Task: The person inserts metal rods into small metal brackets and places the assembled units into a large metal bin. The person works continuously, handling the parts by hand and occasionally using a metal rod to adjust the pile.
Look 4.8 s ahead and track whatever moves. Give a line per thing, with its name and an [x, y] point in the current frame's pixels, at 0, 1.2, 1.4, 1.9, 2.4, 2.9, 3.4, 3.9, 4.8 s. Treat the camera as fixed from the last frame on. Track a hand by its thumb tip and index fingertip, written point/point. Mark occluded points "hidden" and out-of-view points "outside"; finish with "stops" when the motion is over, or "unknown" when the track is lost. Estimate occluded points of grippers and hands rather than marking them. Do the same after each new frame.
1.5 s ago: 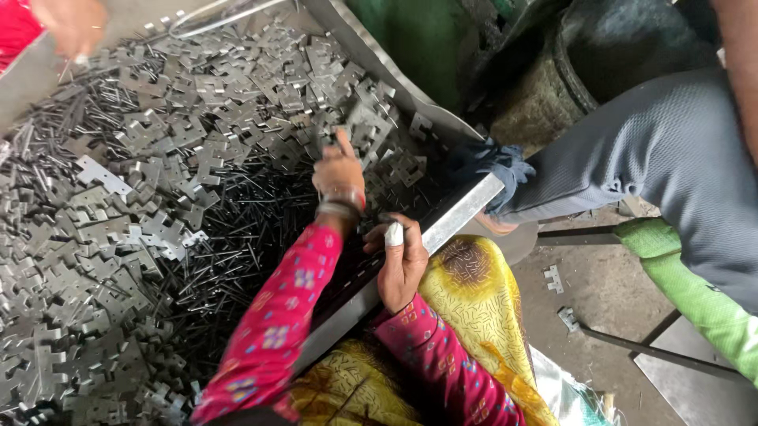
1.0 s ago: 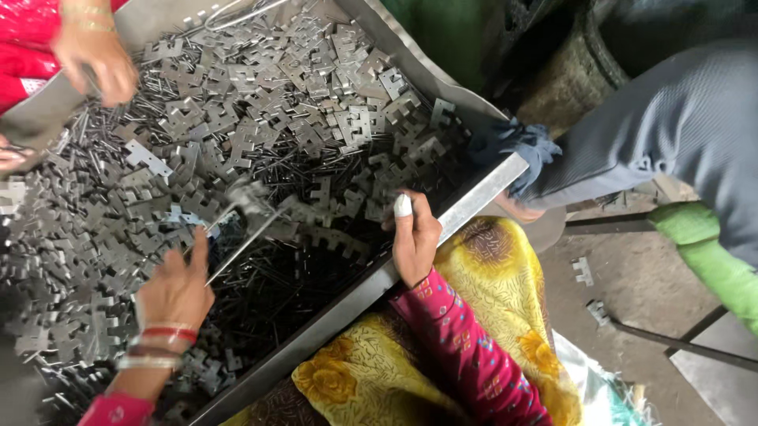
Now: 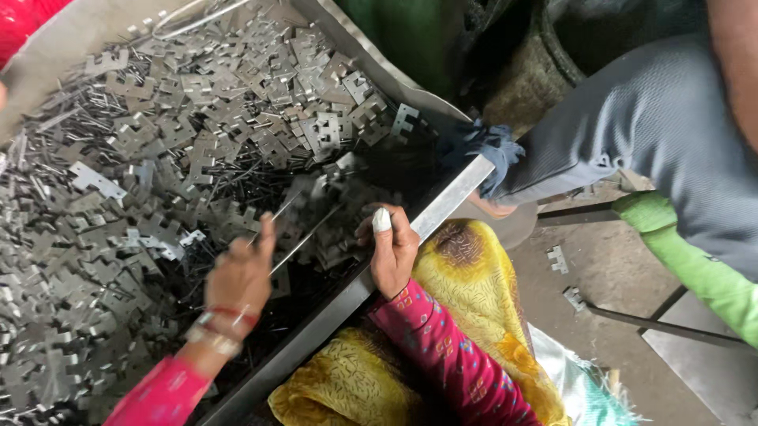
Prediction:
U-shaped metal rod tool: [296, 227] [231, 304] [306, 256] [320, 232] [205, 271] [196, 284] [225, 306] [234, 319] [181, 309]
left hand: [248, 263]/[264, 219] [181, 357]/[191, 298] [258, 283]/[271, 249] [278, 244]/[289, 213] [152, 309]/[161, 265] [168, 354]/[134, 298] [181, 372]/[175, 324] [192, 382]/[190, 330] [158, 375]/[134, 324]
right hand: [381, 216]/[370, 212] [379, 214]/[372, 216] [382, 214]/[374, 218] [378, 213]/[369, 214] [372, 213]/[366, 213] [332, 185]/[329, 179] [380, 208]/[358, 190] [373, 213]/[359, 201] [373, 231]/[368, 225]

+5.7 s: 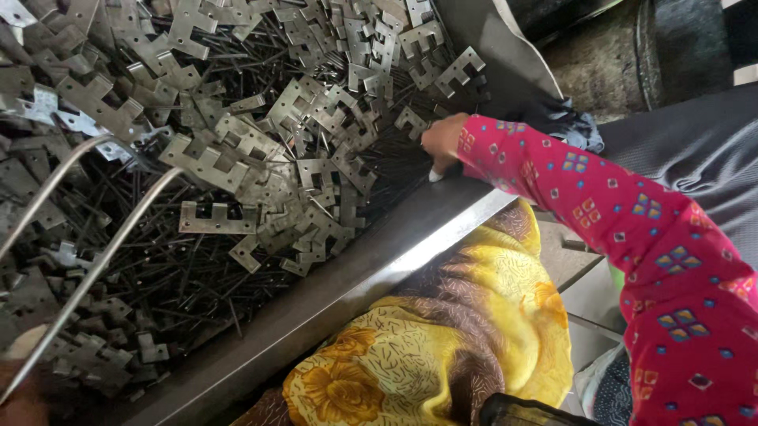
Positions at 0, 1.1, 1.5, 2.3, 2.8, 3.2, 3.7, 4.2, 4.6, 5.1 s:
U-shaped metal rod tool: [73, 237] hidden hidden hidden hidden outside hidden hidden hidden hidden
left hand: [80, 316]/[21, 257] outside/[72, 404] unknown
right hand: [437, 181]/[440, 155] outside outside [231, 286]/[126, 261] [10, 280]/outside [70, 285]/outside [306, 324]/[192, 309] [95, 420]/[20, 350] [193, 258]/[220, 218] [296, 200]/[274, 190]

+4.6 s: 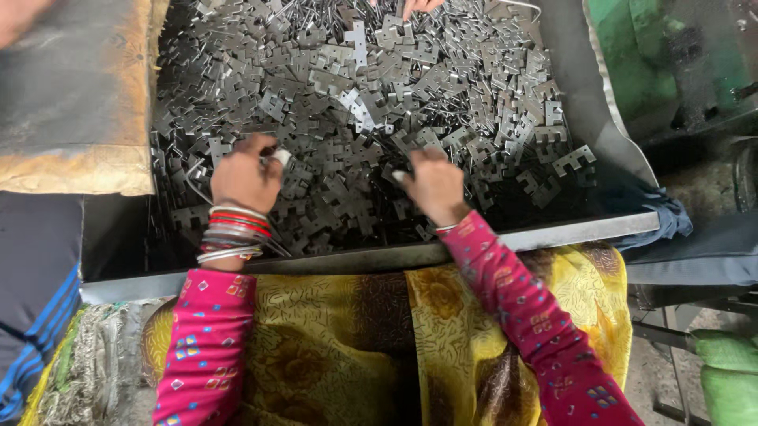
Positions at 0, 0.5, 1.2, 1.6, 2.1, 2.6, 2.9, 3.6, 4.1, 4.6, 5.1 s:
notched metal hinge bracket: hidden [450, 148] [431, 136] [426, 174] [198, 62] [68, 100] [68, 100] [68, 100] [68, 100] [68, 100] hidden
notched metal hinge bracket: hidden hidden [349, 181] [341, 132] [187, 60] [41, 101] [41, 101] [41, 101] [41, 101] [41, 101] hidden
notched metal hinge bracket: hidden hidden hidden hidden hidden hidden [438, 112] [422, 143] [419, 171] [363, 136] [188, 58]
notched metal hinge bracket: hidden hidden hidden hidden hidden hidden hidden [341, 141] [368, 148] [356, 139] [182, 59]
left hand: [276, 160]/[271, 144] [338, 192]/[328, 175] [339, 168]/[354, 151] [335, 148]/[333, 128] [195, 106]/[187, 105] [163, 102]/[125, 69] [358, 180]/[342, 175] [339, 143]/[337, 138] [369, 154]/[368, 139] [347, 154]/[350, 136] [168, 87]/[174, 70]
right hand: [394, 177]/[415, 164] [465, 154]/[455, 149] [417, 141]/[415, 130] [421, 152]/[411, 149] [380, 151]/[387, 134] [405, 137]/[403, 135] [447, 129]/[456, 104] [409, 149]/[412, 140] [421, 150]/[414, 151] [393, 177]/[402, 171] [466, 125]/[471, 107]

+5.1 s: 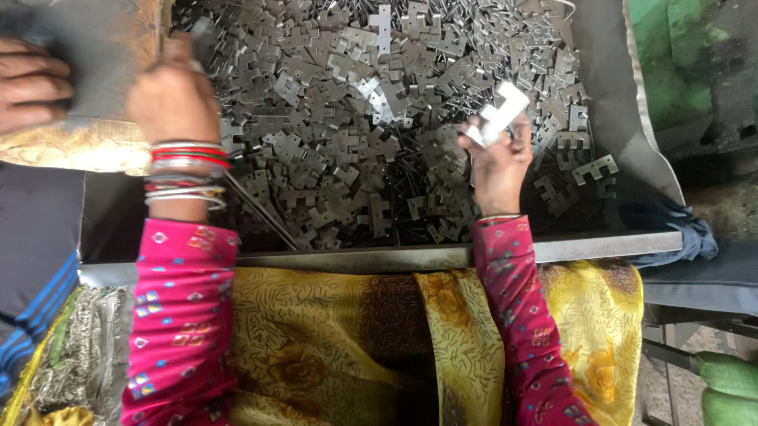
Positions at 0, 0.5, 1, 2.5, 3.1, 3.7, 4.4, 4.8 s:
notched metal hinge bracket: [201, 33] [165, 31] hidden [96, 65] stops
notched metal hinge bracket: [195, 33] [159, 32] hidden [70, 58] [70, 58] hidden hidden hidden
notched metal hinge bracket: [499, 115] [468, 130] [443, 143] [447, 162] [291, 88] [211, 78] [97, 62] [97, 62]
notched metal hinge bracket: hidden hidden hidden [371, 151] [283, 86] [197, 74] [72, 55] [72, 55]
notched metal hinge bracket: hidden hidden hidden hidden hidden hidden [463, 145] [421, 144]
left hand: [178, 62]/[185, 44] [142, 71]/[137, 28] [159, 61]/[117, 11] [349, 156]/[354, 151] [283, 112]/[290, 90] [84, 52]/[69, 41] [373, 207]/[369, 196] [390, 203]/[382, 193]
right hand: [490, 126]/[498, 107] [385, 163]/[391, 152] [421, 145]/[424, 142] [450, 140]/[437, 133] [395, 153]/[406, 139] [420, 151]/[442, 135] [478, 118]/[455, 124] [403, 145]/[408, 139]

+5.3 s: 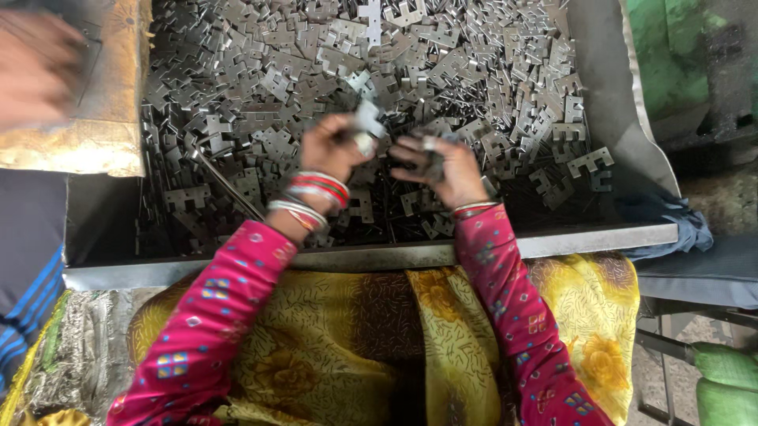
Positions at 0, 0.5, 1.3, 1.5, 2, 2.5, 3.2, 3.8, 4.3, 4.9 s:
notched metal hinge bracket: [431, 161] [377, 133] [73, 61] stops
notched metal hinge bracket: [367, 122] [365, 134] [45, 58] stops
notched metal hinge bracket: hidden hidden hidden [427, 146] [480, 126] [382, 153] [399, 159] [409, 166] [399, 178] [411, 178]
notched metal hinge bracket: hidden hidden hidden hidden hidden hidden hidden hidden [349, 126] [373, 127]
left hand: [372, 140]/[365, 118] [352, 136]/[357, 127] unknown
right hand: [429, 136]/[416, 135] [405, 139]/[397, 122] [422, 160]/[435, 140] [439, 134]/[445, 125] [481, 120]/[472, 109] [386, 159]/[385, 147] [409, 134]/[387, 144] [425, 137]/[392, 142] [401, 151]/[387, 146] [419, 146]/[407, 144]

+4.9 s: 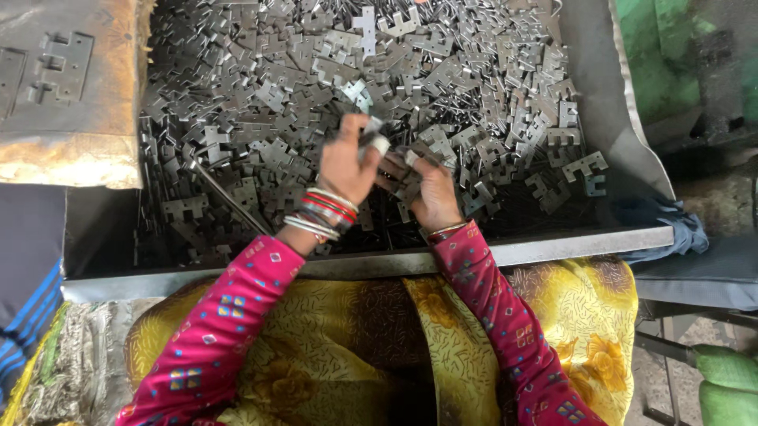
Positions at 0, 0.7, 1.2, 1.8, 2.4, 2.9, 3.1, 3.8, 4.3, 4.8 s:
notched metal hinge bracket: [409, 183] [380, 149] [253, 115] [74, 67] [74, 67] [74, 67] [74, 67] hidden hidden hidden
notched metal hinge bracket: [371, 134] [370, 144] [234, 112] [44, 67] [44, 67] [44, 67] [44, 67] hidden hidden hidden
notched metal hinge bracket: hidden hidden hidden [428, 127] [495, 117] [482, 102] [482, 126] [245, 54] [57, 81] [57, 81]
notched metal hinge bracket: hidden hidden hidden hidden hidden [340, 108] [338, 136] [234, 55] [32, 79] [32, 79]
notched metal hinge bracket: hidden hidden hidden hidden hidden hidden hidden hidden [438, 140] [489, 111]
left hand: [379, 147]/[369, 124] [365, 147]/[376, 131] [107, 71]/[88, 68] [179, 75]/[186, 60] [366, 177]/[355, 157] [319, 102]/[335, 109] [333, 114]/[341, 116] [242, 99]/[234, 78] [167, 70]/[152, 67] [357, 183]/[352, 178]
right hand: [417, 152]/[404, 150] [433, 142]/[448, 133] [449, 132]/[452, 126] [451, 113]/[454, 111] [491, 111]/[491, 106] [468, 104]/[471, 95] [486, 105]/[479, 107] [432, 144]/[452, 135] [445, 147]/[461, 142] [509, 104]/[500, 99]

